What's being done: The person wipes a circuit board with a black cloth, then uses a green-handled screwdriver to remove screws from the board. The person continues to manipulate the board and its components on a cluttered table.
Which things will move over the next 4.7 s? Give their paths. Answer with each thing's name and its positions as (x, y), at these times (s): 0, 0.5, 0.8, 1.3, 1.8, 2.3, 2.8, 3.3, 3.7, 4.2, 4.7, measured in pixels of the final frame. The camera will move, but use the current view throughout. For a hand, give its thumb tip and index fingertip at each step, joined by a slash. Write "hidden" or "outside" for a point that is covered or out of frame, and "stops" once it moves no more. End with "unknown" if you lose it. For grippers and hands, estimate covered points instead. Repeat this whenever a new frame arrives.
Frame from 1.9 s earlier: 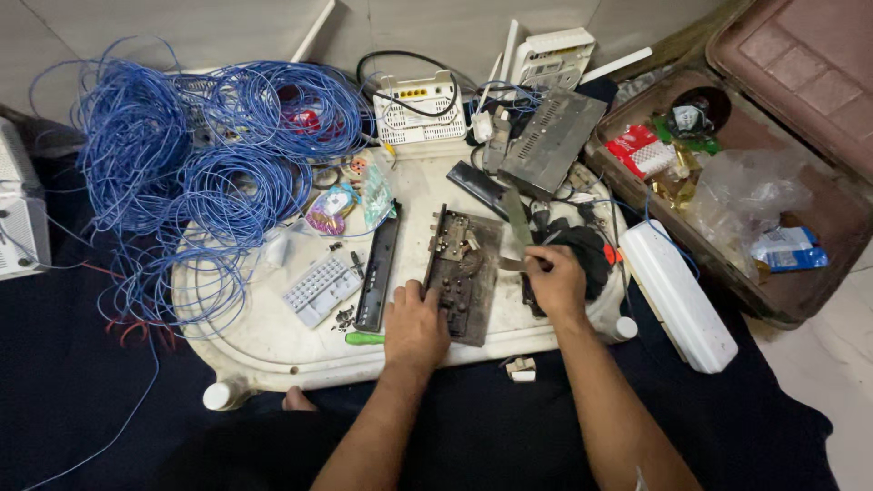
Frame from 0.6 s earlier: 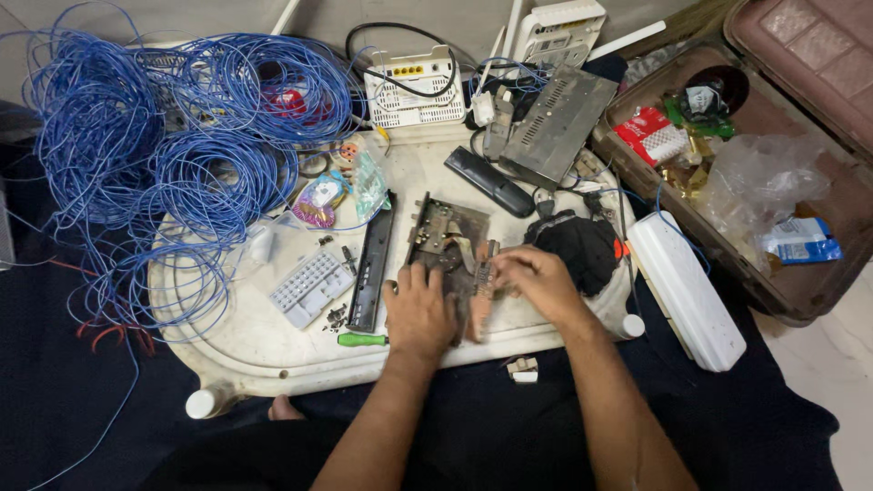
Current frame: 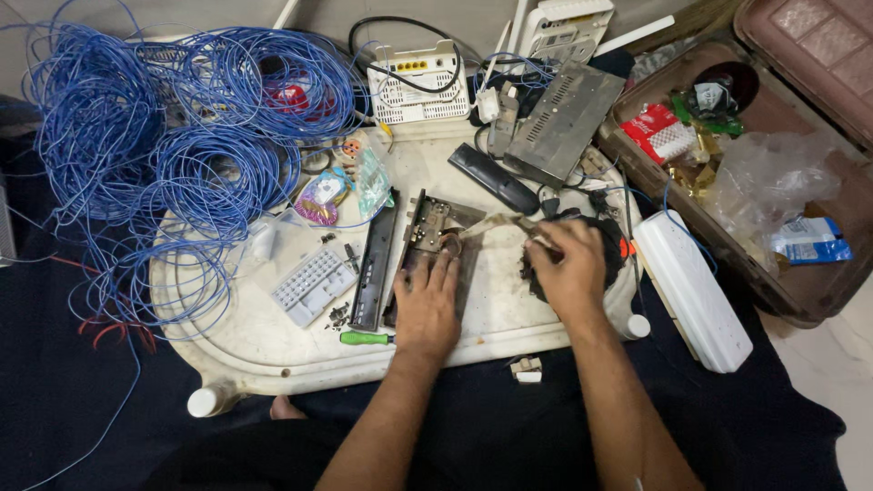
large dusty circuit board: (436, 259) (434, 279) (434, 280) (434, 279) (432, 275) (425, 279) stops
narrow green and brown circuit board with ribbon cable: (540, 240) (515, 292) (503, 302) (524, 288) (524, 288) (515, 282) (487, 235) (479, 253) (485, 259) (515, 262) (553, 255)
black cloth: (600, 248) (600, 248) (600, 248) (585, 256) (578, 263) (560, 256) (517, 238) (511, 247) (505, 249) (564, 230) (618, 201)
left hand: (447, 300)/(453, 255) (441, 281)/(445, 267) (440, 280)/(448, 268) (438, 281)/(446, 267) (453, 287)/(444, 252) (488, 291)/(483, 285) (456, 261)/(457, 246) (471, 270)/(464, 251) (474, 272)/(466, 253) (488, 286)/(475, 274) (509, 290)/(497, 269)
right hand: (530, 248)/(535, 227) (522, 297)/(498, 270) (510, 298)/(488, 256) (520, 264)/(525, 247) (582, 243)/(591, 231) (584, 227)/(565, 219) (537, 234)/(540, 216) (498, 259)/(517, 225) (494, 268)/(504, 240) (547, 248)/(566, 225) (588, 243)/(613, 205)

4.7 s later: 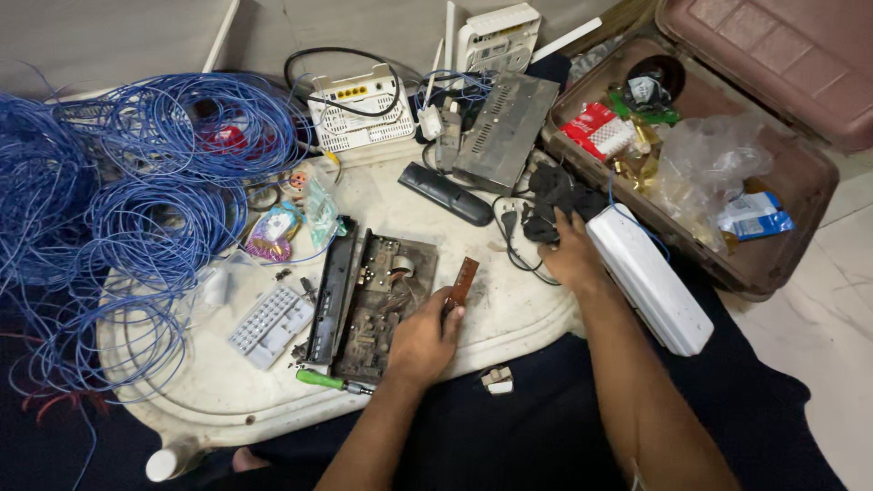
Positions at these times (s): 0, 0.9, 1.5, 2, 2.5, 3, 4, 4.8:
narrow green and brown circuit board with ribbon cable: (461, 286) (450, 320) (406, 332) (473, 291) (391, 306) (349, 393) (405, 357) (412, 356)
left hand: (461, 307)/(449, 286) (384, 335)/(367, 308) (367, 333)/(369, 306) (351, 334)/(343, 289) (399, 329)/(385, 286) (385, 319)/(385, 302) (389, 332)/(371, 294) (405, 326)/(404, 275)
right hand: (540, 245)/(559, 205) (467, 256)/(467, 254) (435, 275)/(432, 272) (509, 241)/(499, 238) (463, 248)/(452, 233) (432, 272)/(417, 269) (445, 278)/(443, 264) (431, 268)/(441, 279)

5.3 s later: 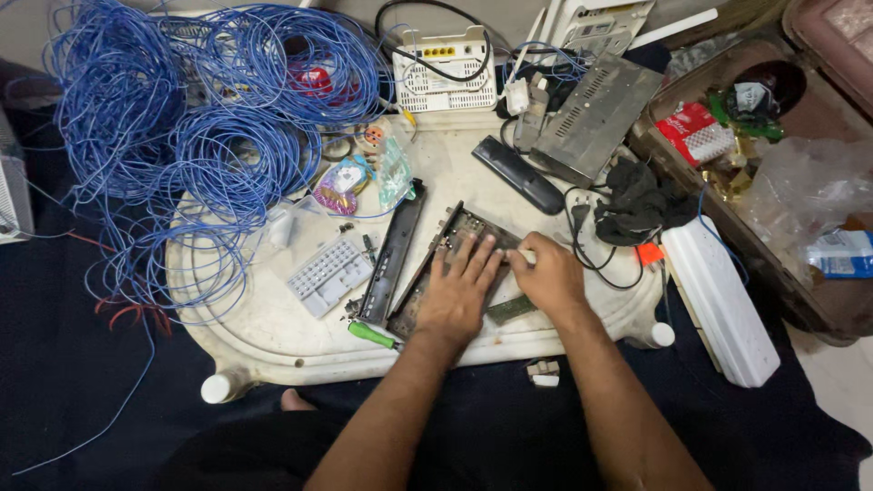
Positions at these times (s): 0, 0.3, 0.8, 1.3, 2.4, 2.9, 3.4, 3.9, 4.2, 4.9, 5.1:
narrow green and brown circuit board with ribbon cable: (513, 308) (511, 321) (511, 321) (511, 321) (511, 321) (511, 321) (511, 321) (572, 357) (556, 337) (518, 307) (540, 322)
left hand: (479, 291)/(497, 249) (481, 291)/(495, 252) (476, 292)/(484, 252) (482, 293)/(488, 257) (485, 294)/(485, 259) (482, 294)/(484, 259) (483, 308)/(482, 265) (511, 356)/(502, 296) (507, 324)/(503, 307) (489, 314)/(477, 285) (480, 317)/(476, 282)
right hand: (510, 253)/(523, 251) (508, 249)/(521, 252) (512, 256)/(518, 251) (498, 265)/(501, 262) (498, 277)/(496, 259) (501, 284)/(497, 256) (501, 297)/(503, 257) (522, 284)/(524, 256) (535, 265)/(524, 254) (514, 270)/(514, 247) (543, 253)/(540, 235)

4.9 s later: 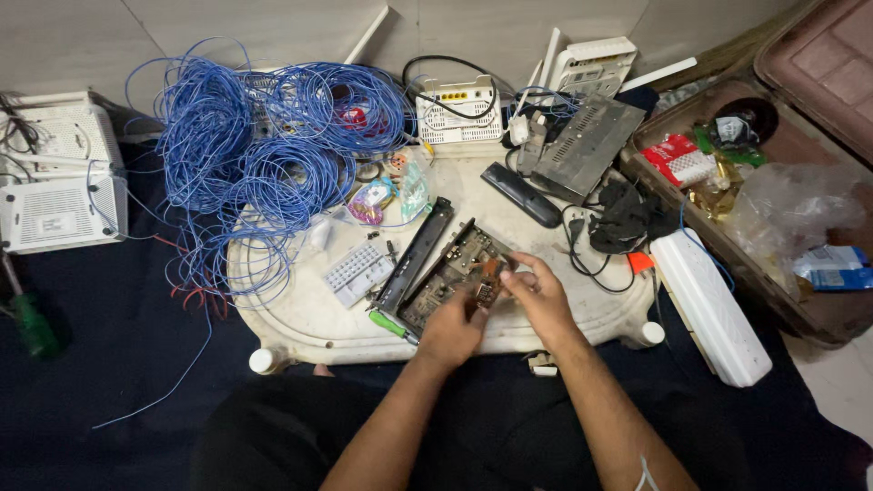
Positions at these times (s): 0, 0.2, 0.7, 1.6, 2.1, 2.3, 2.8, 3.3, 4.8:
large dusty circuit board: (457, 284) (456, 284) (458, 286) (496, 276) (486, 282) (489, 291) (481, 288) (477, 287) (487, 288)
narrow green and brown circuit board with ribbon cable: (488, 284) (515, 306) (552, 261) (429, 206) stops
left hand: (484, 314)/(475, 292) (475, 316)/(472, 287) (405, 299)/(399, 289) (471, 327)/(476, 327) (454, 325)/(469, 281) (463, 319)/(470, 283) (454, 300)/(453, 285) (469, 304)/(452, 282) (380, 312)/(374, 310)
right hand: (505, 277)/(507, 259) (533, 265)/(532, 250) (571, 262)/(576, 247) (466, 295)/(478, 274) (505, 297)/(499, 286) (510, 287)/(504, 276) (468, 313)/(469, 272) (465, 299)/(468, 270) (449, 322)/(435, 301)

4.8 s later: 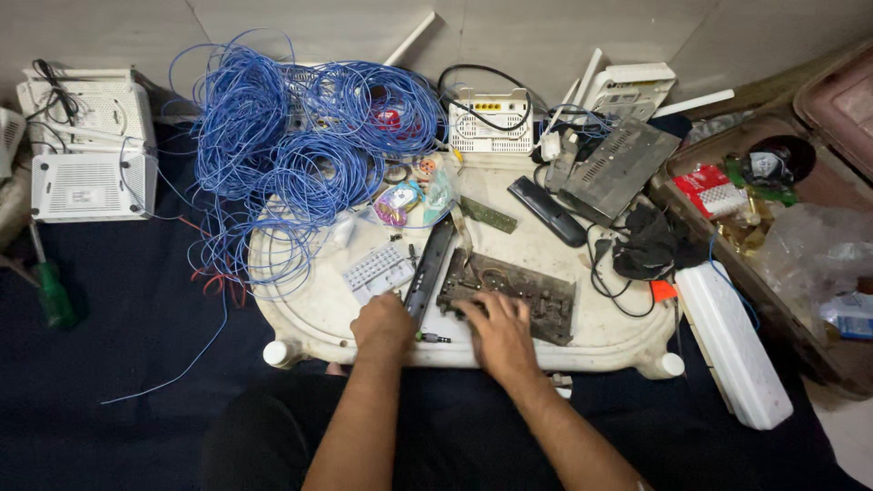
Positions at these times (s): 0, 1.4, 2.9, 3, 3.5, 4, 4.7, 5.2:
large dusty circuit board: (510, 296) (520, 281) stops
green-handled screwdriver: (416, 336) (420, 331) (450, 296) (446, 297) (328, 267) (325, 266) (321, 263) (327, 258)
left hand: (403, 310)/(396, 308) (406, 323)/(402, 315) (444, 317)/(446, 293) (448, 308)/(446, 292) (353, 273)/(350, 265) (345, 283)/(347, 280) (338, 282)/(331, 283) (372, 283)/(368, 284)
right hand: (470, 326)/(458, 304) (427, 342)/(429, 327) (474, 285)/(457, 289) (465, 290)/(456, 289) (390, 273)/(390, 263) (355, 275)/(355, 270) (362, 274)/(356, 271) (425, 271)/(424, 270)

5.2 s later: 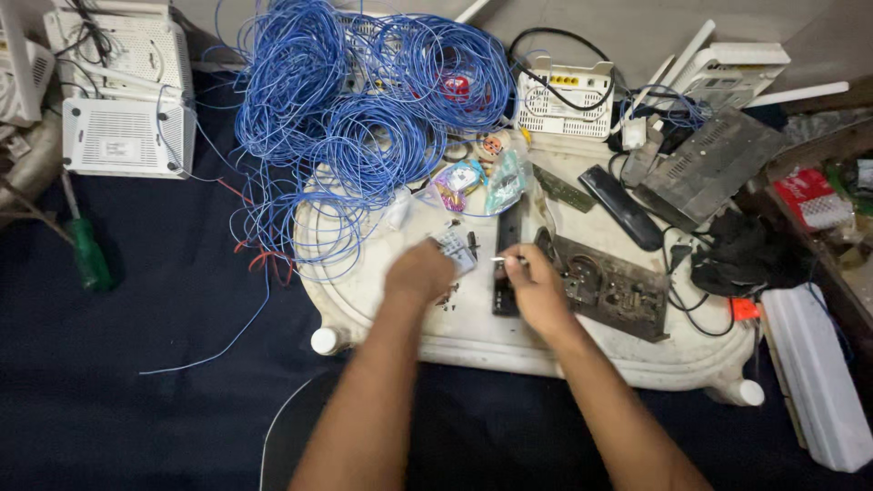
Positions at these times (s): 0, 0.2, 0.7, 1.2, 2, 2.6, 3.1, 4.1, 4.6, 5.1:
green-handled screwdriver: (434, 248) (519, 279) (557, 298) (560, 299) (567, 289) (569, 291) (581, 300) (562, 306) (555, 333) (556, 335)
metal screwdriver bit: (507, 259) (534, 270) (573, 287) (578, 287) (584, 284) (582, 285) (590, 294) (516, 277) (533, 291) (535, 292)
left hand: (446, 265)/(437, 263) (534, 283)/(516, 282) (562, 304)/(556, 309) (560, 302)/(556, 312) (569, 296)/(567, 300) (569, 295)/(566, 302) (584, 305)/(577, 295) (536, 278)/(536, 274) (540, 291)/(541, 285) (543, 287)/(542, 287)
right hand: (506, 258)/(503, 256) (540, 272)/(533, 274) (586, 284)/(576, 284) (593, 286)/(581, 284) (593, 287)/(582, 278) (596, 287)/(587, 279) (597, 291)/(592, 289) (575, 314)/(559, 309) (550, 312)/(535, 307) (551, 313)/(537, 301)

